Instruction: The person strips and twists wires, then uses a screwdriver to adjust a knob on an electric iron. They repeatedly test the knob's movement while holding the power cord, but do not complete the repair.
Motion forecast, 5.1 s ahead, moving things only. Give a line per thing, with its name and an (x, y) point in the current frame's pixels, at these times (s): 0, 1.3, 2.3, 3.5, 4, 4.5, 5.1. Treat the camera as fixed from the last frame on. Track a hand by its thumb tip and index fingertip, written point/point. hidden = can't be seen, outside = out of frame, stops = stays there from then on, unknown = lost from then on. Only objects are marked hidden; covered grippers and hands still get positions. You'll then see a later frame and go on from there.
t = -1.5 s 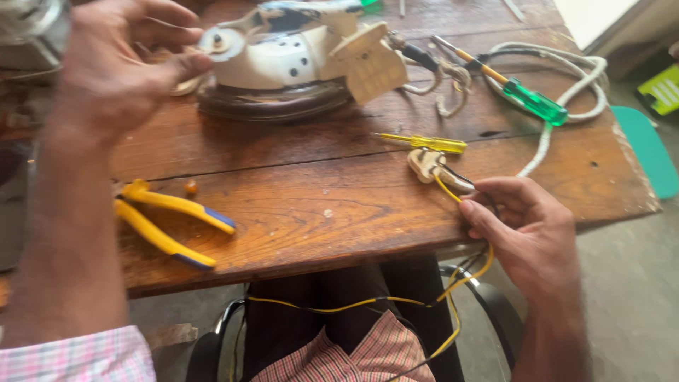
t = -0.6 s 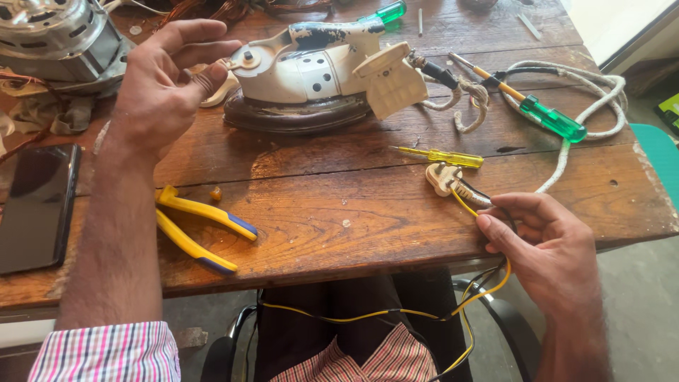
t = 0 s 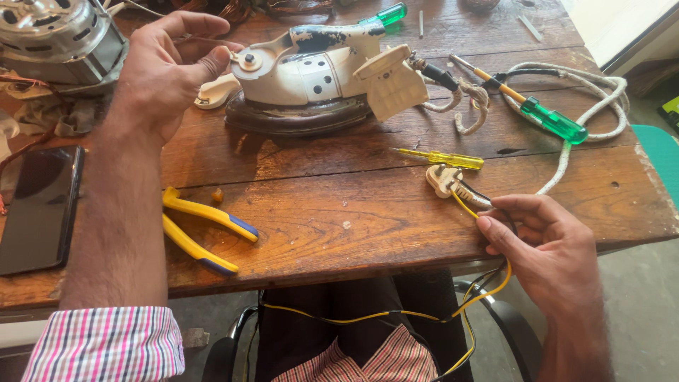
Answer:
left hand: (229, 55)/(227, 27) (267, 65)/(239, 46) (269, 81)/(239, 50) (287, 91)/(252, 50) (282, 86)/(254, 54) (283, 91)/(257, 57) (286, 81)/(255, 47)

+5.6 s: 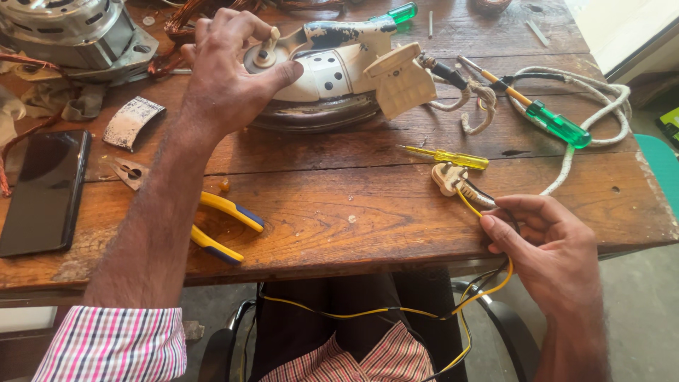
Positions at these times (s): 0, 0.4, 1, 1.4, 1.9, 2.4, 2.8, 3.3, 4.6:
left hand: (295, 76)/(271, 46) (295, 76)/(271, 47) (298, 77)/(267, 39) (291, 94)/(275, 31) (291, 89)/(256, 36) (293, 85)/(250, 38) (291, 85)/(250, 41) (269, 74)/(268, 47) (358, 239)/(363, 224)
right hand: (489, 220)/(498, 202) (489, 221)/(497, 202) (489, 221)/(497, 201) (489, 221)/(498, 202) (487, 220)/(496, 202) (487, 221)/(497, 202) (488, 220)/(498, 201) (486, 221)/(495, 203) (497, 230)/(510, 209)

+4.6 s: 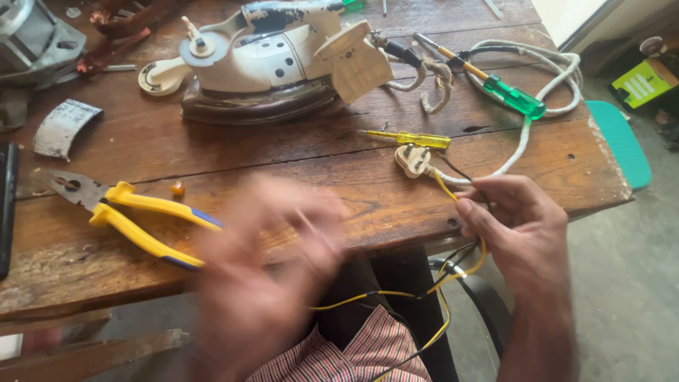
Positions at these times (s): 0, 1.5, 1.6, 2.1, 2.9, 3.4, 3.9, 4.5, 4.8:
yellow and black test wires: (440, 282) (414, 281) stops
cream thermostat lever knob: (198, 44) (198, 44) (198, 44) (198, 44) (209, 43) (209, 58) (210, 79) (214, 76) (219, 75)
green-handled screwdriver with black-taped yellow shaft: (491, 83) (491, 83) (491, 83) (491, 83) (491, 83) (491, 83) (468, 67) (489, 53) (501, 45)
left hand: (321, 230)/(324, 215) outside outside outside (219, 63)/(220, 40) (213, 79)/(214, 67) (217, 96)/(224, 84) (213, 99)/(230, 88) (212, 97)/(223, 81)
right hand: (463, 206)/(474, 184) (362, 250)/(378, 213) (358, 253)/(373, 213) (352, 235)/(365, 194) (235, 142)/(235, 137) (450, 67)/(451, 57) (480, 88)/(483, 78) (532, 58)/(525, 40) (512, 66)/(512, 52)

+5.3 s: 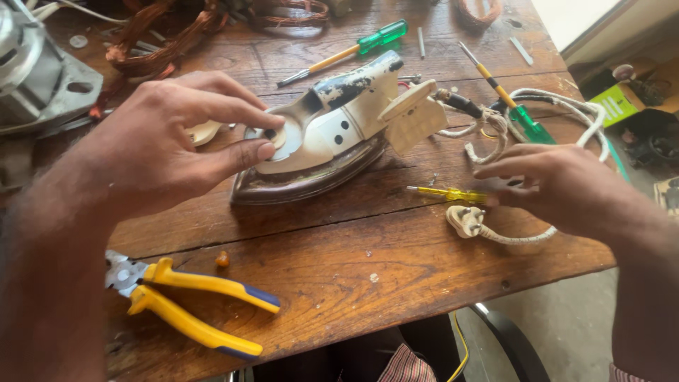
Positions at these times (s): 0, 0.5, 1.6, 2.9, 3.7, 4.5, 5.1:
white electric iron: (333, 133) (327, 132) (326, 134) (327, 133) (327, 131) (324, 128) (321, 126)
small yellow tester screwdriver: (456, 195) (507, 181) (268, 170) (279, 165) (341, 178) (344, 153) (311, 141)
left hand: (268, 163)/(275, 141) (280, 162)/(290, 126) (280, 182)/(289, 132) (284, 184)/(296, 135) (280, 154)/(290, 131) stops
right hand: (485, 200)/(474, 180) (478, 206)/(473, 181) (301, 208)/(301, 168) (307, 204)/(301, 168) (334, 184)/(326, 150) (338, 164)/(324, 146) (341, 146)/(323, 136)

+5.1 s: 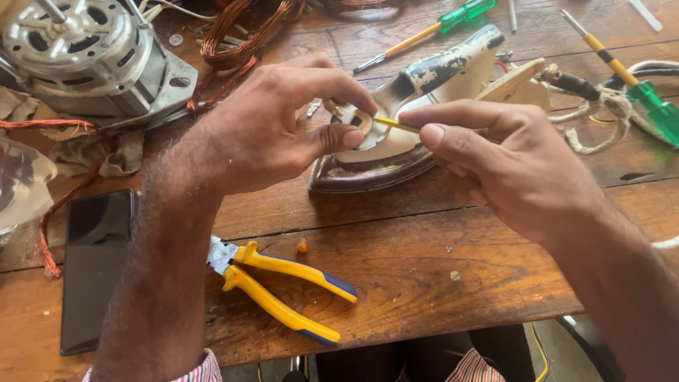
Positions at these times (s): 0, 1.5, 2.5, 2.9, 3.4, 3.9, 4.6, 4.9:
white electric iron: (411, 111) (414, 119) (420, 119) (419, 122) (417, 123) (412, 116) stops
small yellow tester screwdriver: (405, 127) (399, 175) (372, 154) (366, 153) (390, 185) (415, 168) (454, 156) (439, 65)
left hand: (365, 147)/(376, 119) (361, 165)/(376, 111) (359, 165)/(375, 114) (361, 166)/(375, 112) (362, 168)/(377, 114) (363, 168)/(374, 116) (334, 122)/(349, 98) (328, 108)/(337, 99)
right hand: (430, 134)/(407, 122) (384, 184)/(378, 151) (383, 164)/(367, 154) (371, 169)/(368, 159) (379, 182)/(379, 163) (403, 171)/(401, 159) (436, 155)/(435, 125) (417, 66)/(411, 28)

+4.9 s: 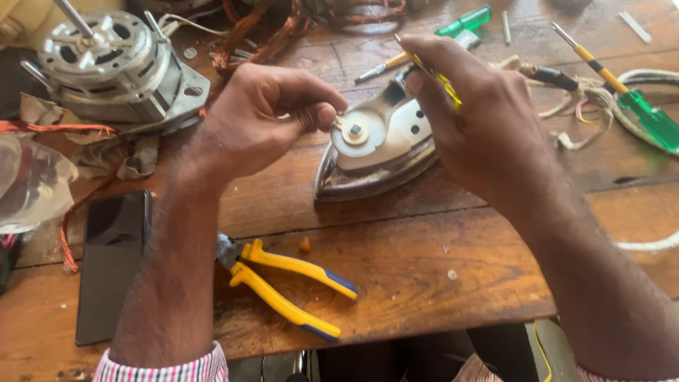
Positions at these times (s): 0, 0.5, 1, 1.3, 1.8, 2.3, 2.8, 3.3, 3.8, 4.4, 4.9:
small yellow tester screwdriver: (433, 74) (435, 76) (434, 78) (433, 78) (434, 79) (428, 78) (426, 188) (404, 168) (376, 167) (367, 165) (413, 169)
left hand: (331, 115)/(339, 107) (334, 108)/(337, 106) (338, 151)/(333, 118) (339, 155)/(321, 137) (341, 156)/(318, 145) (343, 162)/(321, 156) (356, 182)/(362, 117) (368, 168)/(361, 128) (367, 166)/(360, 124) (363, 169)/(358, 125) (365, 174)/(362, 127)
right hand: (413, 75)/(407, 41) (412, 81)/(408, 49) (406, 88)/(407, 48) (405, 88)/(408, 49) (405, 92)/(411, 49) (403, 93)/(409, 53) (404, 185)/(401, 168) (393, 169)/(401, 191) (377, 177)/(384, 186) (365, 169)/(376, 179) (397, 160)/(394, 167)

